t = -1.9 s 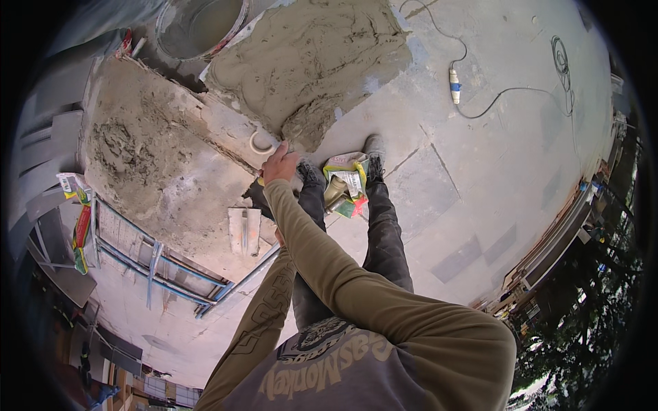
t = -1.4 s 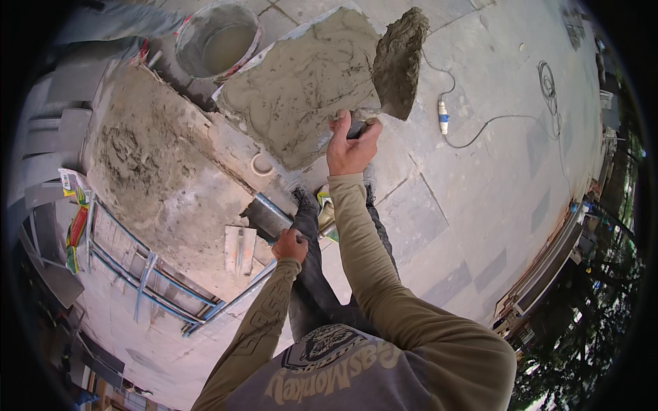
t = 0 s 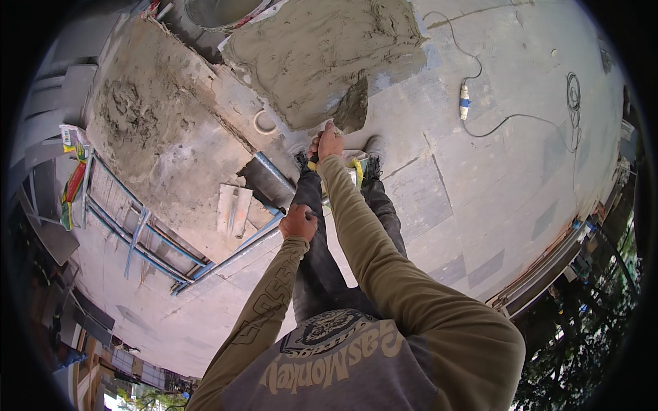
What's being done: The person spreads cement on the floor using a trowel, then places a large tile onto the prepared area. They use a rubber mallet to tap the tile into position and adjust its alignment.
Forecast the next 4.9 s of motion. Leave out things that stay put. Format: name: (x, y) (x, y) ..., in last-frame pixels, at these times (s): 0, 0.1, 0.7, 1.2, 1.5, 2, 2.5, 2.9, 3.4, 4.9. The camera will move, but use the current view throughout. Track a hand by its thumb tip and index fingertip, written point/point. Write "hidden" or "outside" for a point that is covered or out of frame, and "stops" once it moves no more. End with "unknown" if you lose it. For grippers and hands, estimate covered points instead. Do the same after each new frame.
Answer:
mortar trowel with black and yellow handle: (347, 111) (326, 121) (292, 122) (317, 48) (331, 57) (341, 108) (377, 58) (399, 52) (386, 29) (398, 17)
left hand: (310, 216)/(308, 213) (308, 216)/(305, 211) (299, 218)/(294, 212) (304, 212)/(304, 209) (311, 214)/(309, 212) (329, 219)/(328, 217) (334, 214)/(332, 211) (328, 210)/(325, 205) (317, 206)/(316, 202) (321, 205)/(319, 201)
right hand: (330, 121)/(320, 135) (308, 132)/(299, 146) (283, 125)/(270, 134) (292, 80)/(301, 88) (320, 88)/(334, 94) (368, 126)/(380, 118) (387, 71)/(399, 71) (400, 69)/(389, 82) (401, 24)/(412, 30) (405, 25)/(412, 38)

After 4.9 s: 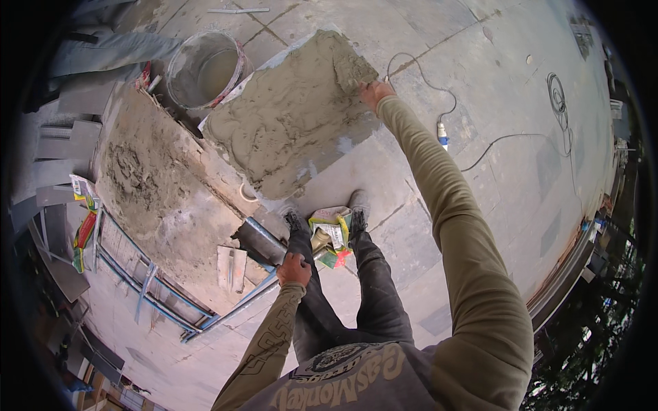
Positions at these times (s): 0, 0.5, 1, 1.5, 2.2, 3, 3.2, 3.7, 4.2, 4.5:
mortar trowel with black and yellow handle: (354, 74) (395, 122) (399, 117) (298, 93) (321, 96) (295, 85) (339, 100) (369, 121) (265, 163) (318, 155)
right hand: (360, 82)/(371, 92) (398, 125)/(403, 146) (407, 126)/(416, 131) (317, 91)/(312, 105) (338, 91)/(350, 86) (315, 89)/(318, 106) (356, 97)/(369, 95) (389, 125)/(400, 125) (291, 156)/(291, 172) (348, 155)/(360, 153)

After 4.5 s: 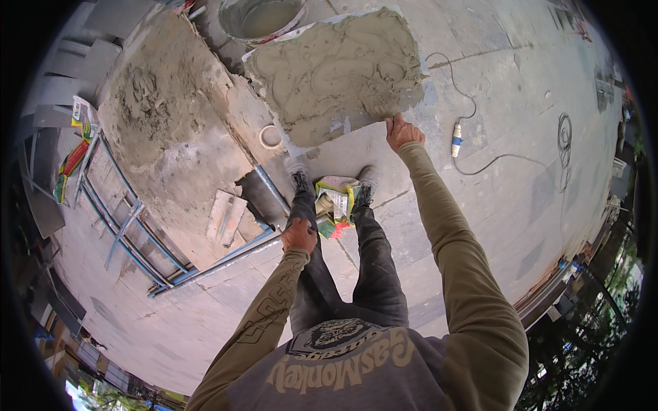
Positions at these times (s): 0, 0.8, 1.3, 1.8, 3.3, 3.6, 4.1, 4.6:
mortar trowel with black and yellow handle: (380, 103) (324, 114) (332, 135) (337, 151) (188, 105) stops
large gray tile with mortar backing: (334, 78) (334, 78) (334, 78) (334, 78) (341, 81) (377, 80) (373, 73) (389, 41)
left hand: (309, 230)/(308, 226) (322, 237)/(320, 234) (325, 237)/(321, 231) (320, 238)/(316, 233) (272, 147)/(276, 148) (295, 148)/(295, 156) (280, 143)/(277, 152) (278, 142)/(278, 146)
right hand: (387, 121)/(396, 124) (334, 122)/(332, 138) (351, 149)/(360, 145) (357, 162)/(365, 169) (432, 76)/(422, 85) (457, 80)/(455, 82) (468, 65)/(466, 83) (468, 48)/(469, 49)

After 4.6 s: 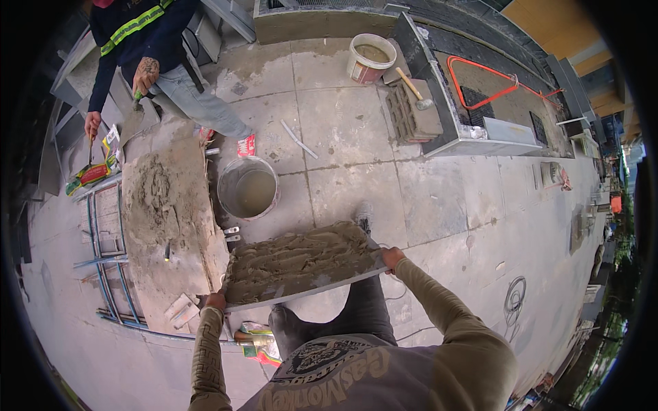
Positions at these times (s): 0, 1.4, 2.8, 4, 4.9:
large gray tile with mortar backing: (302, 264) (346, 9) (366, 14) (367, 11) (371, 10)
left hand: (222, 296)/(222, 296) (244, 62)/(245, 70) (309, 28)/(311, 32) (310, 22)/(310, 25) (317, 18)/(313, 22)
right hand: (380, 263)/(383, 261) (394, 29)/(395, 36) (396, 35)/(397, 37) (388, 15)/(388, 21) (392, 11)/(390, 16)

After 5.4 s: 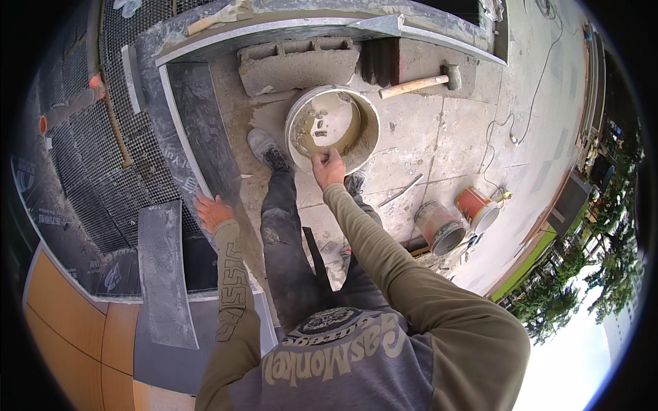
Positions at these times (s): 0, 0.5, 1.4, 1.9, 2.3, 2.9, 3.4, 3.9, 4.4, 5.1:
large gray tile with mortar backing: (203, 139) (198, 133) (204, 140) (205, 126) (206, 127) (210, 137) (221, 128) (202, 135) (206, 148) (230, 139)
red bucket with white rim: (331, 129) (325, 127) (431, 157) (410, 139) stops
hollow gray concrete block: (298, 65) (298, 65) (298, 65) (285, 66) (302, 84) (345, 118) (374, 153) (374, 162) hidden hidden
left hand: (218, 196)/(198, 192) (199, 190)/(181, 192) (209, 188)/(182, 188) (205, 154)/(174, 161) (197, 150)/(170, 148) (199, 147)/(165, 142) (213, 153)/(174, 149) (201, 172)/(176, 180) (254, 230)/(259, 222) (243, 189)/(243, 177)
right hand: (313, 156)/(322, 153) (363, 141)/(366, 135) (436, 175)/(438, 173) (323, 59)/(319, 35) (324, 89)/(309, 79) (362, 143)/(358, 131) (373, 183)/(379, 175) (387, 181)/(390, 172) (187, 89)/(200, 71) (182, 89)/(182, 85)

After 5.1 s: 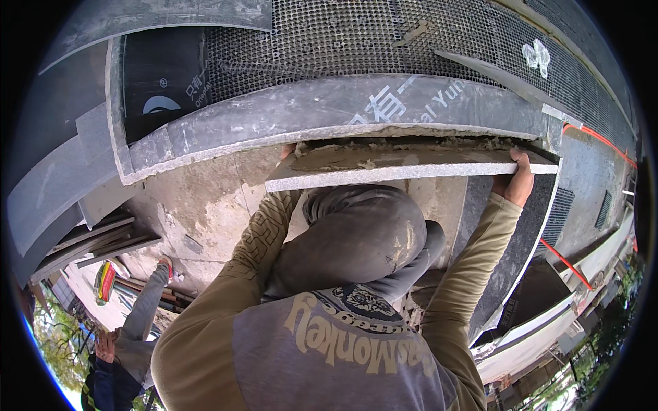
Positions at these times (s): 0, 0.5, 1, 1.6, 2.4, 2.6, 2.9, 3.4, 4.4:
large gray tile with mortar backing: (409, 164) (409, 140) (417, 115) (429, 112) (424, 106) (426, 106) (425, 104) (383, 109) (418, 101)
left hand: (294, 144)/(311, 144) (288, 138)/(296, 145) (253, 173)/(235, 174) (306, 150)/(295, 132) (278, 97)/(280, 84) (288, 108)/(283, 84) (285, 105)/(287, 87) (290, 101)/(279, 81) (277, 100)/(273, 83)
right hand: (517, 152)/(515, 146) (521, 167)/(515, 152) (436, 131)/(421, 126) (428, 128)/(414, 125) (445, 127)/(433, 125) (445, 124)/(434, 123) (446, 124)/(434, 123) (423, 127)/(400, 122) (416, 124)/(395, 123)

